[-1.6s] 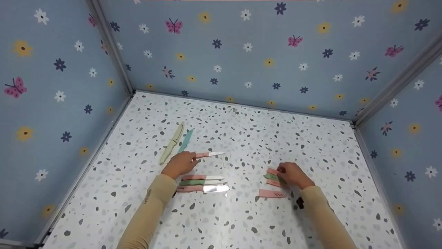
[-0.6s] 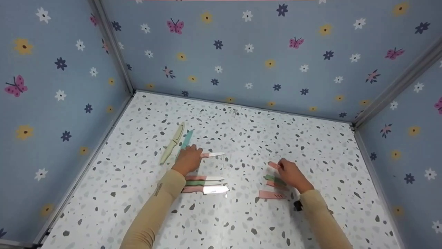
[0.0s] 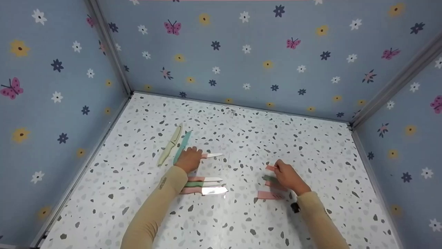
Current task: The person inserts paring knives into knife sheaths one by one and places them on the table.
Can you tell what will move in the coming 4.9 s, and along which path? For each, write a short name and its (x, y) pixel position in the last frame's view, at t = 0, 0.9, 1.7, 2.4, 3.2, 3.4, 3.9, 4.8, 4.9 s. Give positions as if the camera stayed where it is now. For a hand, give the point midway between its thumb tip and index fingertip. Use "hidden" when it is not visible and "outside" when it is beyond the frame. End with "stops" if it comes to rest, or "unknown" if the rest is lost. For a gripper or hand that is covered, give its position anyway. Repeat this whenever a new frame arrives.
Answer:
peach-handled paring knife: (205, 156) (204, 157) (223, 168) (230, 169) (232, 171) (232, 171) stops
peach knife sheath: (274, 169) (269, 172) (262, 170) (259, 170) (256, 172) (256, 172) (256, 174) stops
left hand: (196, 153) (196, 153) (215, 167) (222, 168) (224, 170) (224, 171) stops
right hand: (269, 166) (265, 169) (259, 168) (253, 168) (250, 169) (250, 170) (250, 171) stops

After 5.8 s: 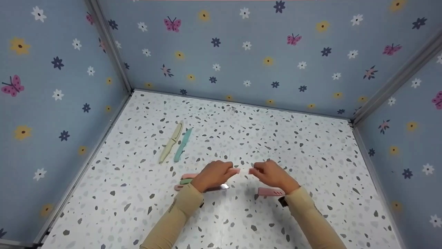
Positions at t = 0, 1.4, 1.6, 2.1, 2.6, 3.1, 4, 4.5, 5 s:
peach-handled paring knife: (235, 171) (237, 171) (237, 171) (238, 172) (237, 172) (231, 168) (206, 155) (198, 151) (194, 149)
peach knife sheath: (253, 172) (250, 172) (250, 172) (248, 172) (247, 172) (244, 167) (220, 151) (208, 146) (203, 143)
left hand: (228, 170) (230, 170) (231, 170) (231, 171) (231, 172) (223, 168) (202, 154) (193, 149) (188, 145)
right hand: (247, 170) (245, 170) (245, 170) (242, 170) (242, 170) (246, 167) (256, 167) (258, 170) (260, 170)

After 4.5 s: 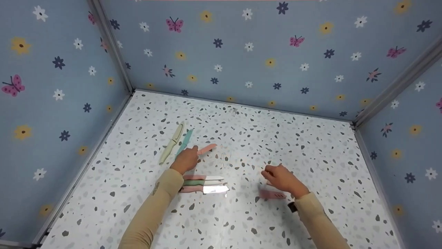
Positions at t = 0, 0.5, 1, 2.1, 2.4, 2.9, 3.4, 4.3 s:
peach-handled paring knife: (199, 153) (195, 150) (194, 152) (194, 146) stops
peach knife sheath: (209, 148) (203, 144) (202, 145) (196, 138) stops
left hand: (194, 150) (189, 147) (187, 152) (188, 147) (188, 146) (189, 152) (190, 167) (189, 173)
right hand: (259, 172) (261, 173) (265, 172) (272, 175) (274, 174) (276, 173) (271, 173) (270, 175)

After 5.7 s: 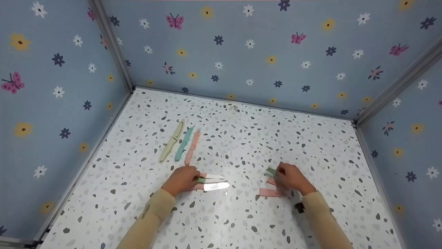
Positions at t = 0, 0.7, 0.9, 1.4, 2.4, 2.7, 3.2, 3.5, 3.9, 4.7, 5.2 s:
green-handled paring knife: (202, 181) (202, 180) (202, 180) (206, 170) (228, 165) (229, 165) (230, 167) (231, 167) stops
green knife sheath: (274, 172) (274, 172) (274, 171) (273, 170) (259, 165) (257, 166) (256, 167) (255, 167) (254, 168) stops
left hand: (194, 177) (193, 176) (194, 176) (199, 170) (220, 165) (221, 166) (222, 166) (223, 167) stops
right hand: (270, 171) (270, 171) (270, 169) (270, 166) (255, 163) (253, 164) (251, 165) (249, 165) (249, 166) stops

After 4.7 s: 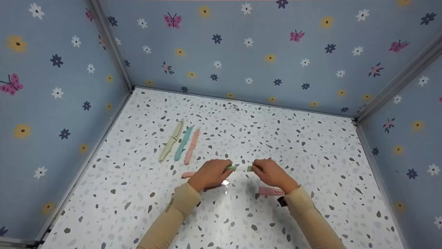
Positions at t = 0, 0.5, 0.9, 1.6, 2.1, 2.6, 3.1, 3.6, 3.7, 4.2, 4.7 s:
green-handled paring knife: (233, 168) (233, 168) (234, 169) (235, 169) (235, 169) (236, 169) (235, 168) (226, 164) (222, 163) (209, 153) (205, 150)
green knife sheath: (252, 169) (251, 169) (250, 169) (248, 169) (246, 169) (244, 169) (244, 168) (242, 164) (238, 162) (222, 148) (214, 144)
left hand: (225, 168) (225, 168) (226, 168) (228, 169) (228, 169) (230, 169) (228, 168) (220, 164) (218, 162) (205, 149) (198, 148)
right hand: (247, 166) (246, 167) (245, 167) (243, 167) (242, 167) (240, 166) (240, 166) (249, 165) (251, 165) (257, 168) (263, 170)

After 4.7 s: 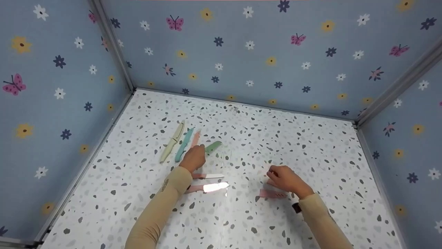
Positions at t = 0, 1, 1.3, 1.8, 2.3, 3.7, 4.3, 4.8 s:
green knife sheath: (214, 146) (208, 141) stops
small pink knife sheath: (274, 183) (274, 183) (274, 183) (274, 183) (274, 183) (274, 182) (275, 173) (276, 171)
left hand: (198, 149) (198, 152) (199, 151) (200, 150) (196, 158) (192, 170) (194, 169) (196, 170)
right hand: (263, 172) (267, 175) (273, 172) (273, 172) (276, 175) (270, 181) (268, 171) (270, 168)

